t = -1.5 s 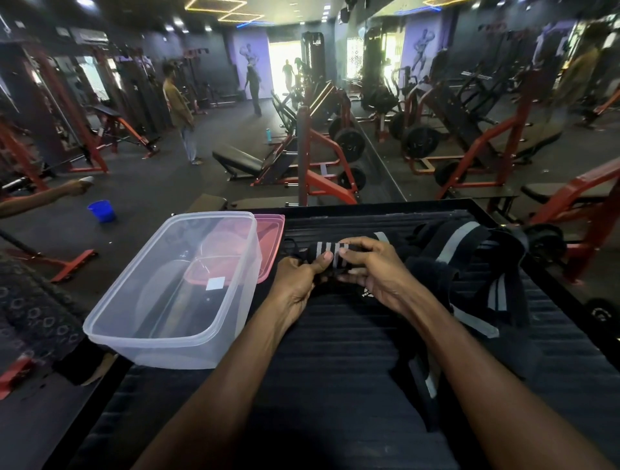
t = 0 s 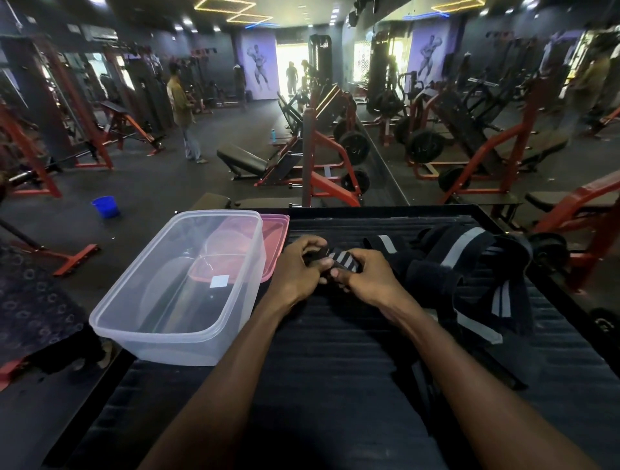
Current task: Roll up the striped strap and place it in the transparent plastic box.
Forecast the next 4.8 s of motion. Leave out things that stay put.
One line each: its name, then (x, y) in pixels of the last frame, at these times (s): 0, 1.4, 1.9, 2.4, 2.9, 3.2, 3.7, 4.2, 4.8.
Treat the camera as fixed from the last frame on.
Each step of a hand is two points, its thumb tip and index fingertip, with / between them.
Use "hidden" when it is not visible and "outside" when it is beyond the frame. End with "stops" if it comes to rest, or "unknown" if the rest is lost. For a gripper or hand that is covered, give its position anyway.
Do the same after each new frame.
rolled multi-striped wrist wrap: (342, 261) (343, 266) (330, 263) (323, 270) (337, 263) (327, 237) (190, 201) (185, 253) (180, 266)
rolled multi-striped wrist wrap: hidden (307, 259) (302, 263) (303, 272) (301, 265) (296, 268) (296, 268) hidden hidden
transparent plastic box: (184, 286) (184, 286) (184, 286) (184, 286) (184, 286) (184, 286) (184, 286) (202, 299) (195, 322)
left hand: (325, 256)/(322, 240) (313, 263)/(301, 252) (307, 257)/(303, 248) (302, 258)/(309, 255) (295, 257)/(289, 256) (293, 271)/(280, 254) (186, 217)/(195, 220) (150, 264)/(152, 255) (134, 282)/(142, 277)
right hand: (332, 270)/(333, 263) (338, 260)/(345, 254) (318, 266)/(317, 256) (317, 257)/(310, 255) (328, 255)/(330, 250) (321, 223)/(327, 219) (191, 215)/(197, 212) (197, 251)/(200, 246) (187, 262)/(197, 253)

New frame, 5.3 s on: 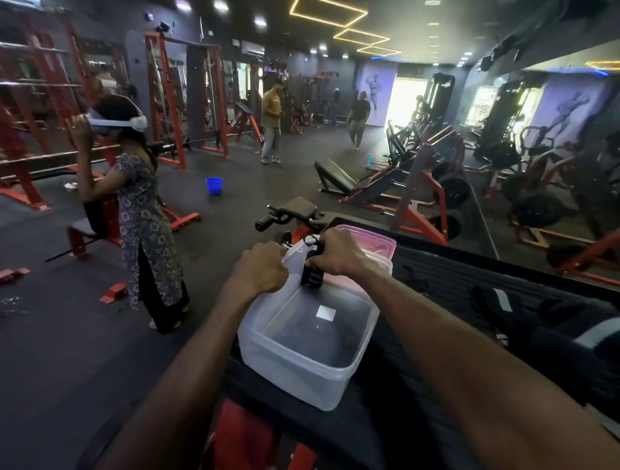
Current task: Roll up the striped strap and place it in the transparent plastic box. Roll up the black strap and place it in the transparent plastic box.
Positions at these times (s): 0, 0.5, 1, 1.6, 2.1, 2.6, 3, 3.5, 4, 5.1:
rolled multi-striped wrist wrap: hidden hidden (411, 294) (357, 245) (333, 276) stops
transparent plastic box: (310, 328) (311, 327) (314, 325) (316, 325) (312, 326) (312, 326) (300, 314) stops
black strap with one grey stripe: (593, 336) (593, 336) (593, 336) (593, 336) (593, 336) (593, 336) (593, 336) (547, 380) (553, 356) (518, 342)
left hand: (277, 270)/(285, 264) (289, 265)/(284, 258) (310, 253)/(302, 245) (306, 256)/(301, 258) (299, 259)/(297, 259) (316, 244)/(313, 242) (424, 254)/(423, 261) (521, 346)/(517, 348) (573, 327)/(556, 350) (583, 313)/(562, 326)
right hand: (311, 262)/(326, 260) (319, 260)/(327, 256) (404, 307)/(407, 294) (349, 251)/(355, 236) (340, 274)/(342, 267) (336, 272)/(346, 264) (434, 260)/(436, 273) (586, 328)/(582, 338) (600, 358)/(613, 353) (600, 336)/(607, 335)

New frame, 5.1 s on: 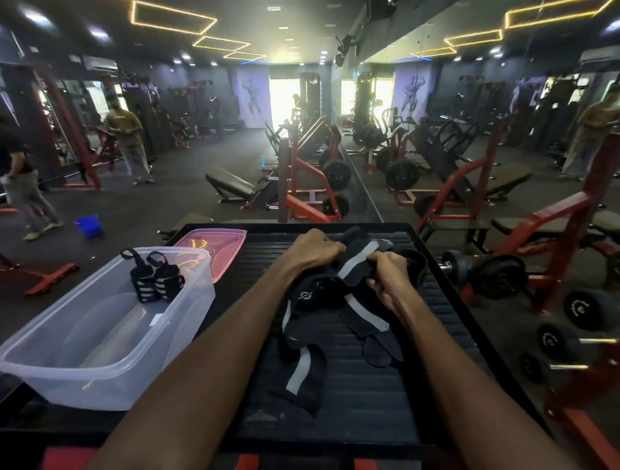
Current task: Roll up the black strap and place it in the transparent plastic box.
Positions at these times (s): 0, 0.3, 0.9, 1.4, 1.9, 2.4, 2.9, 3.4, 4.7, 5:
black strap with one grey stripe: (363, 310) (363, 310) (363, 310) (363, 310) (363, 310) (355, 299) (337, 272) (314, 294) (306, 300) (305, 283)
black strap with one grey stripe: (325, 283) (340, 271) (327, 271) (272, 310) (259, 323) (263, 319) (267, 325) (276, 313) (240, 301) (237, 301)
black strap with double grey stripes: (409, 266) (406, 261) (411, 262) (393, 250) (393, 257) (401, 259) stops
left hand: (344, 245)/(336, 260) (374, 233)/(359, 245) (375, 240)/(361, 249) (292, 220)/(296, 226) (255, 236)/(255, 227) (273, 245)/(282, 243) (274, 264)/(270, 260) (261, 280)/(250, 249) (279, 291)/(270, 297) (270, 268)/(266, 263)
right hand: (368, 258)/(371, 256) (363, 261)/(366, 257) (366, 255)/(362, 253) (388, 247)/(402, 239) (376, 256)/(386, 239) (332, 269)/(339, 274) (344, 245)/(336, 225) (307, 275)/(309, 292) (308, 278)/(298, 280) (313, 264)/(299, 243)

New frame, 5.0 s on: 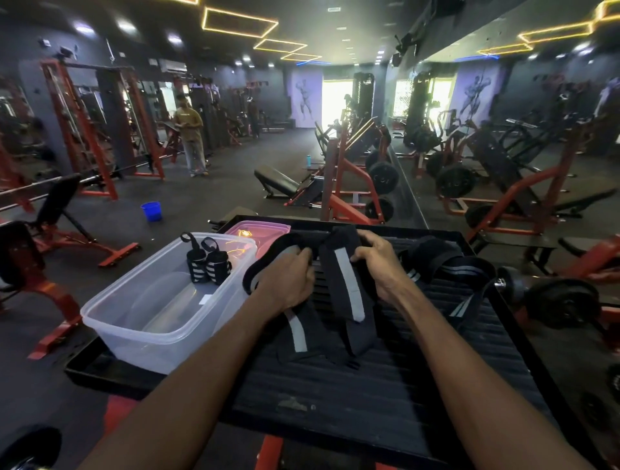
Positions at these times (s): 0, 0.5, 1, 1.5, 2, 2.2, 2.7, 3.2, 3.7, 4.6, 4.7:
black strap with one grey stripe: (347, 281) (354, 291) (358, 270) (347, 274) (353, 281) (365, 288) (362, 296) (358, 290) (365, 315) (362, 312) (362, 310)
black strap with one grey stripe: (281, 291) (294, 300) (278, 273) stops
left hand: (312, 263)/(308, 258) (304, 241)/(305, 248) (321, 213)/(312, 226) (327, 228)/(342, 221) (369, 218)/(370, 244) (374, 220)/(377, 242) (363, 248)/(362, 263) (338, 300)/(356, 289) (337, 267)/(322, 269) (352, 250)/(352, 245) (351, 250)/(352, 245)
right hand: (355, 263)/(342, 242) (356, 263)/(348, 254) (363, 244)/(356, 225) (365, 236)/(359, 242) (374, 208)/(375, 212) (380, 224)/(378, 228) (386, 241)/(381, 237) (377, 257)/(372, 238) (362, 261)/(354, 242) (356, 248)/(352, 248) (355, 250)/(352, 246)

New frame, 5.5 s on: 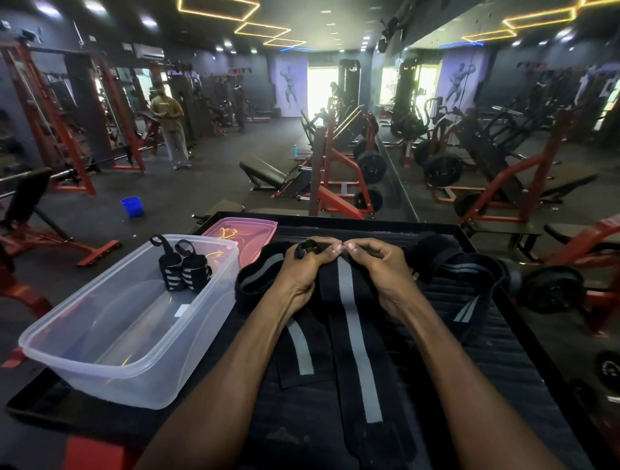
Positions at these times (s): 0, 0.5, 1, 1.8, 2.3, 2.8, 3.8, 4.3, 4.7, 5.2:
black strap with one grey stripe: (352, 315) (348, 314) (347, 312) (348, 311) (348, 306) (346, 303) (345, 298) (341, 296) (346, 295) (346, 288)
left hand: (342, 251)/(341, 245) (342, 247)/(341, 246) (342, 255)/(343, 245) (346, 245)/(349, 247) (344, 251)/(345, 246) (339, 251)/(344, 250) (325, 239)/(339, 246) (336, 231)/(354, 258) (344, 248)/(346, 257) (343, 250)/(345, 258)

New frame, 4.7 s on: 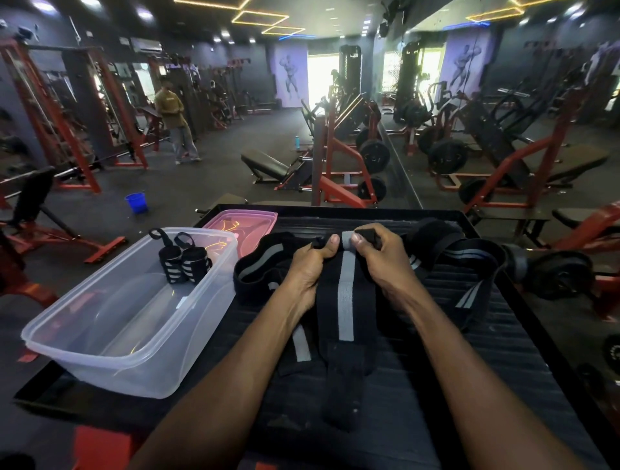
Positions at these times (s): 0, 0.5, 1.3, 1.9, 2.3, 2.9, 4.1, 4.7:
black strap with one grey stripe: (346, 283) (345, 277) (349, 277) (352, 272) (353, 261) (351, 255) (352, 245) (349, 251)
left hand: (342, 236)/(345, 245) (342, 239)/(345, 246) (346, 245)/(346, 246) (346, 245)/(346, 246) (348, 240)/(352, 249) (346, 242)/(352, 250) (352, 247)/(353, 243) (349, 260)/(350, 243)
right hand: (354, 237)/(353, 235) (350, 232)/(349, 236) (353, 240)/(353, 243) (355, 236)/(351, 243) (353, 254)/(352, 238) (352, 251)/(356, 240) (361, 240)/(358, 237) (357, 240)/(349, 248)

